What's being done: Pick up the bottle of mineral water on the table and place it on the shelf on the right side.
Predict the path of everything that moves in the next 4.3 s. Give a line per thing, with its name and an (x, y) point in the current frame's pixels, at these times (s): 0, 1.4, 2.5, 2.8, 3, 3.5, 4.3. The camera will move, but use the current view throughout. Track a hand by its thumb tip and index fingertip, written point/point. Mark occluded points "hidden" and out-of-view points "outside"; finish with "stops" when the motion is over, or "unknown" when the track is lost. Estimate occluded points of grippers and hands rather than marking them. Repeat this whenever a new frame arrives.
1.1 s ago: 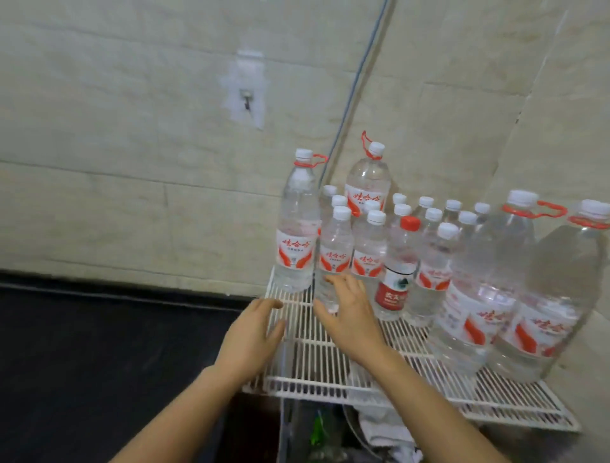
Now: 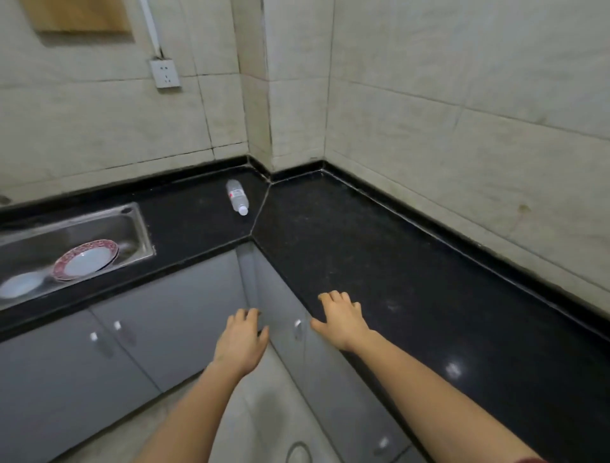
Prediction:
small clear water bottle with white cap and red-white label: (237, 197) (210, 164) (255, 180) (337, 308) outside hidden hidden
left hand: (266, 323)/(257, 310) (208, 230)/(206, 229) (287, 252)/(288, 251) (388, 342)/(395, 330) (500, 457)/(512, 435) outside unknown
right hand: (310, 316)/(320, 294) (234, 206)/(242, 212) (324, 221)/(332, 228) (447, 334)/(464, 348) outside unknown

